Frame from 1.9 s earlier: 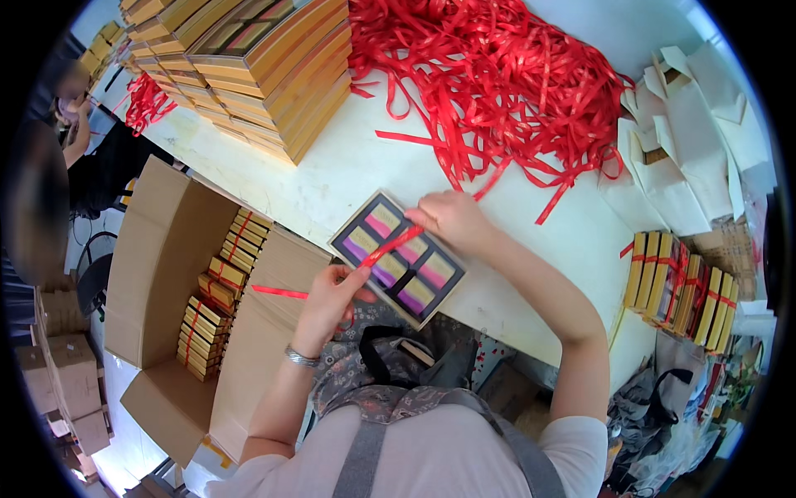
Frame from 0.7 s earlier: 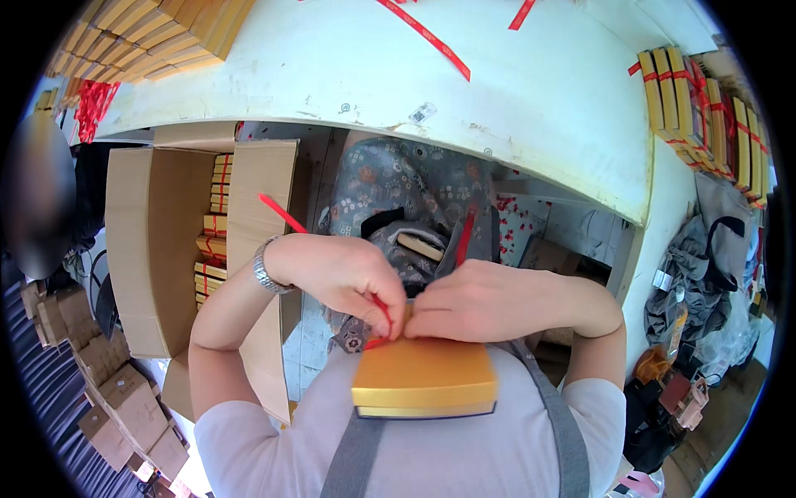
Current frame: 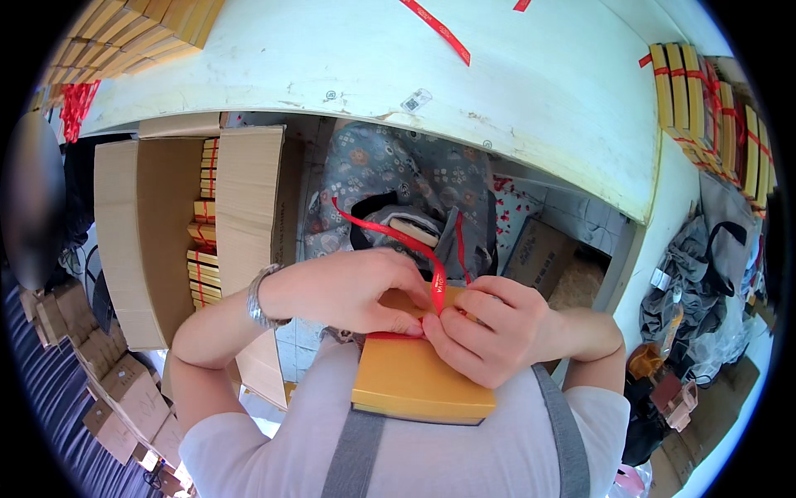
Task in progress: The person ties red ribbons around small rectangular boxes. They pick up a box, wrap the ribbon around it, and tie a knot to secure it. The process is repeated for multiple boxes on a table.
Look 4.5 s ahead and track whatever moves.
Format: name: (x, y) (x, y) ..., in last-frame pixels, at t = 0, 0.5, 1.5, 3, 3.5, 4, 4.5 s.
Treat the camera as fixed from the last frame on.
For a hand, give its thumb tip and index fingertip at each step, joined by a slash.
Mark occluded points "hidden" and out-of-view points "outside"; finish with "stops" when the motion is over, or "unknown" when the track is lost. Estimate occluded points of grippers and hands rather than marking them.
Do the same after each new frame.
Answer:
gold gift box with window lid: (423, 361) (425, 360) (409, 328) (306, 3) (238, 8) stops
red satin ribbon: (437, 293) (427, 316) (408, 282) (333, 27) (312, 21) (273, 35) (304, 40)
left hand: (404, 340)/(422, 304) (402, 337)/(398, 331) (358, 358)/(392, 309) (334, 14)/(344, 3) (303, 20)/outside (237, 23)/outside (309, 26)/(299, 40)
right hand: (452, 329)/(445, 322) (460, 321)/(440, 314) (438, 279)/(428, 278) outside (339, 14)/(311, 6) (283, 40)/(288, 45) (266, 16)/(287, 15)

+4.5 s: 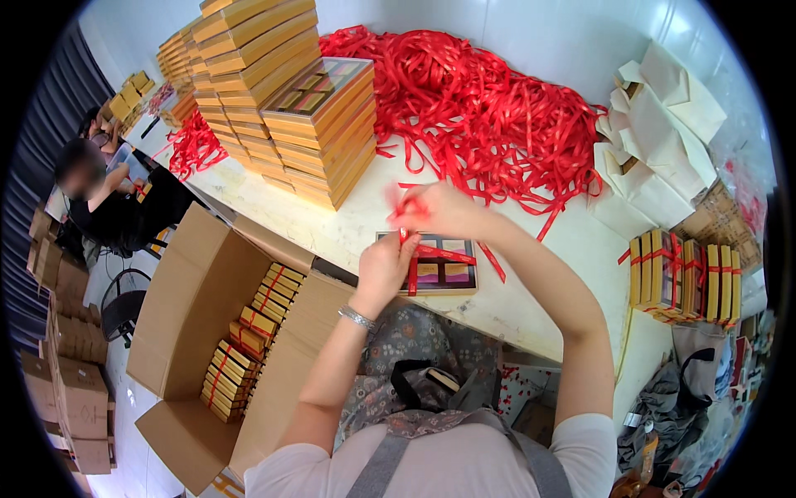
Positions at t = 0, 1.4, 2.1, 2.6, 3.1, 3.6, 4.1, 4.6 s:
gold gift box with window lid: (430, 264) (430, 264) (424, 270) (431, 279) (439, 278) (439, 273) (449, 264) (455, 266)
red satin ribbon: (412, 247) (405, 253) (411, 276) (410, 279) (415, 278) (410, 287) (419, 287) (429, 296)
left hand: (416, 237)/(404, 241) (386, 234)/(398, 240) (380, 274)/(375, 249) (376, 290)/(375, 283) (383, 291)/(390, 278) (394, 311)/(394, 311) (407, 289)/(412, 281) (422, 299)/(427, 289)
right hand: (400, 225)/(407, 225) (430, 224)/(419, 230) (425, 286)/(429, 282) (426, 284)/(426, 282) (424, 288)/(431, 286) (411, 298)/(420, 286) (423, 291)/(426, 289) (441, 257)/(425, 250)

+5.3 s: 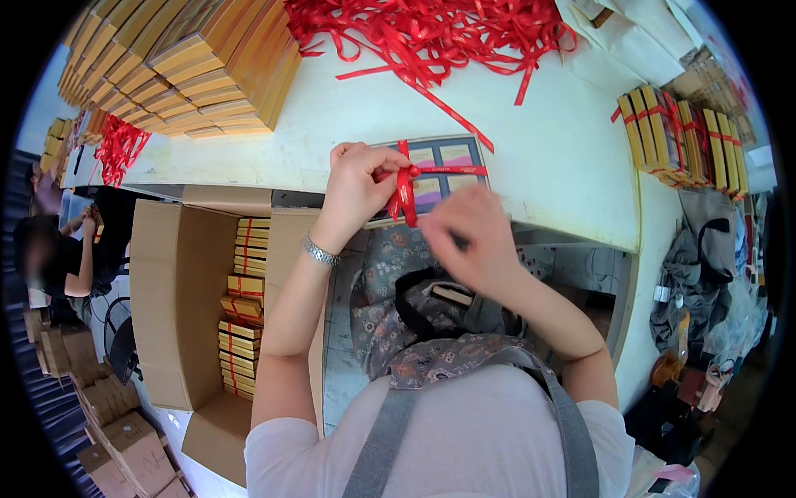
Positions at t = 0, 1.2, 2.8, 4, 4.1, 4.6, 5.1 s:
gold gift box with window lid: (425, 179) (421, 182) (411, 181) (604, 108) (683, 127) stops
red satin ribbon: (407, 174) (408, 174) (407, 171) (606, 102) (685, 122) (682, 112) (682, 112)
gold gift box with window lid: (187, 27) (187, 27) (187, 27) (187, 27) (213, 12) (407, 149) (400, 150)
red satin ribbon: (450, 112) (450, 112) (450, 112) (450, 112) (450, 112) (450, 112) (576, 278)
left hand: (397, 173)/(401, 166) (399, 182)/(390, 166) (384, 170)/(380, 166) (211, 79)/(183, 31) (201, 84)/(185, 40) (458, 199)/(455, 164) (404, 276)/(409, 263)
right hand: (415, 240)/(419, 220) (410, 174)/(411, 166) (420, 161)/(432, 160) (586, 168)/(620, 120) (663, 152)/(687, 141) (508, 116)/(514, 102) (746, 311)/(763, 286)

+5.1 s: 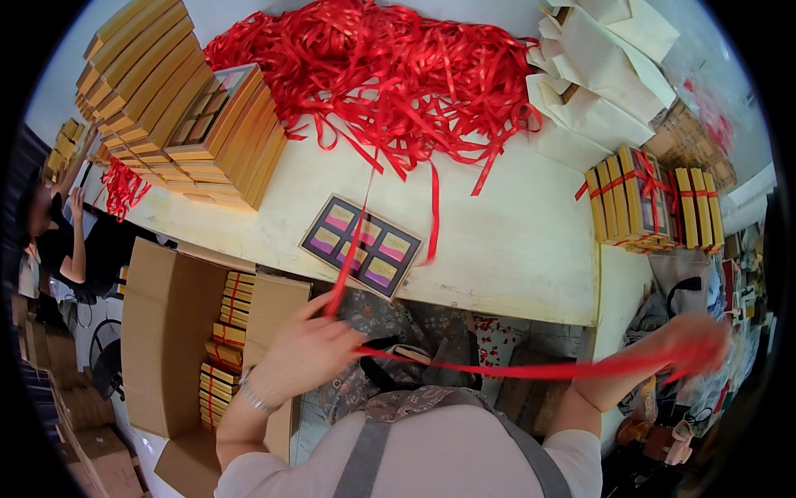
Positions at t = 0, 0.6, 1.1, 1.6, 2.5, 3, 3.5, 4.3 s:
gold gift box with window lid: (361, 245) (361, 245) (361, 245) (362, 284) (408, 447) (408, 401) (409, 457) (409, 453)
red satin ribbon: (485, 370) (401, 225) (352, 246) (354, 278) (447, 347) (409, 418) (425, 389) (392, 415)
left hand: (355, 351)/(360, 342) (409, 303)/(374, 253) (340, 261)/(352, 268) (338, 305)/(337, 308) (369, 452)/(383, 435) (377, 427)/(385, 392) (354, 451)/(383, 449) (411, 441)/(399, 413)
right hand: (703, 376)/(722, 351) (506, 193)/(474, 195) (366, 238)/(369, 237) (375, 258)/(382, 258) (448, 421)/(443, 414) (450, 374)/(441, 367) (431, 447)/(425, 445) (423, 435)/(407, 428)

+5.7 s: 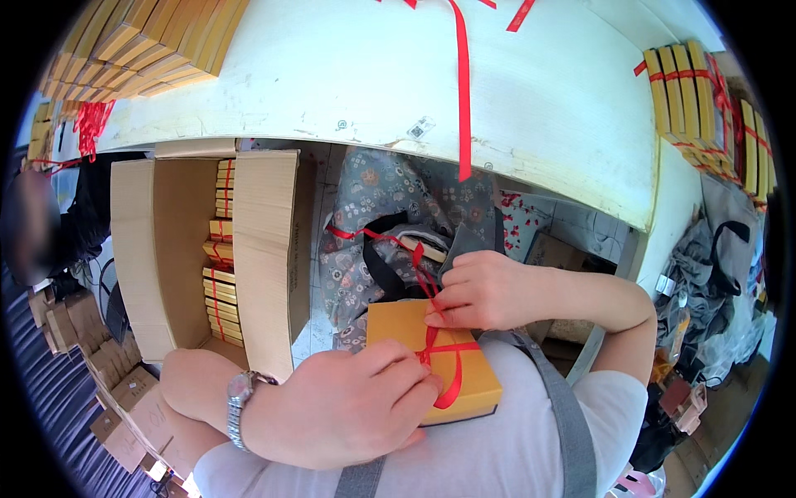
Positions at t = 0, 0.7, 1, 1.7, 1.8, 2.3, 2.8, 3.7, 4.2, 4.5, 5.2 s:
gold gift box with window lid: (433, 361) (366, 97) (367, 80) (367, 80) (367, 80) (367, 80) (370, 81) (380, 79) (386, 76) (402, 86) (416, 98)
red satin ribbon: (430, 346) (343, 95) (351, 88) (339, 53) (337, 60) (334, 51) (354, 92) (357, 102) (362, 90) (374, 97) (396, 104)
left hand: (418, 418)/(424, 388) (290, 99)/(302, 110) (281, 83)/(283, 71) (325, 41)/(348, 47) (326, 51)/(342, 45) (289, 69)/(303, 60) (299, 82)/(320, 86) (343, 143)/(341, 143) (349, 95)/(348, 88) (349, 113)/(357, 97) (381, 119)/(372, 97)
right hand: (453, 324)/(436, 316) (436, 93)/(448, 106) (448, 62)/(454, 57) (378, 42)/(361, 32) (383, 67)/(363, 57) (363, 14)/(342, 19) (379, 95)/(360, 88) (365, 120)/(370, 99) (363, 100)/(382, 102) (368, 57)/(359, 62) (387, 39)/(367, 39)

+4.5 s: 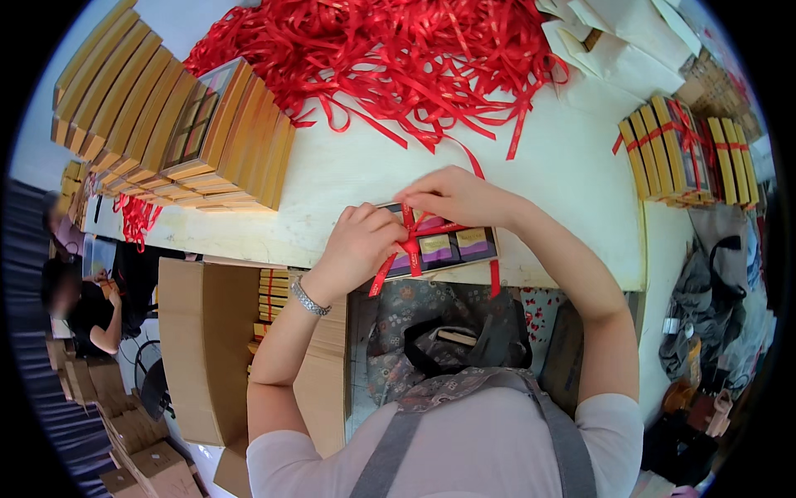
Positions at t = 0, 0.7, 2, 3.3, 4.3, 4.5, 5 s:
red satin ribbon: (412, 237) (429, 242) (424, 237) (420, 236) (419, 234) stops
left hand: (393, 249)/(399, 237) (419, 254)/(412, 240) (411, 236)/(412, 228) (413, 242)/(396, 224) (405, 238)/(399, 227) (406, 235)/(407, 221) (405, 227)/(402, 217)
right hand: (405, 206)/(397, 207) (416, 186)/(399, 184) (431, 242)/(439, 237) (420, 237)/(419, 227) (423, 234)/(421, 219) (426, 235)/(420, 220) (428, 226)/(419, 215)

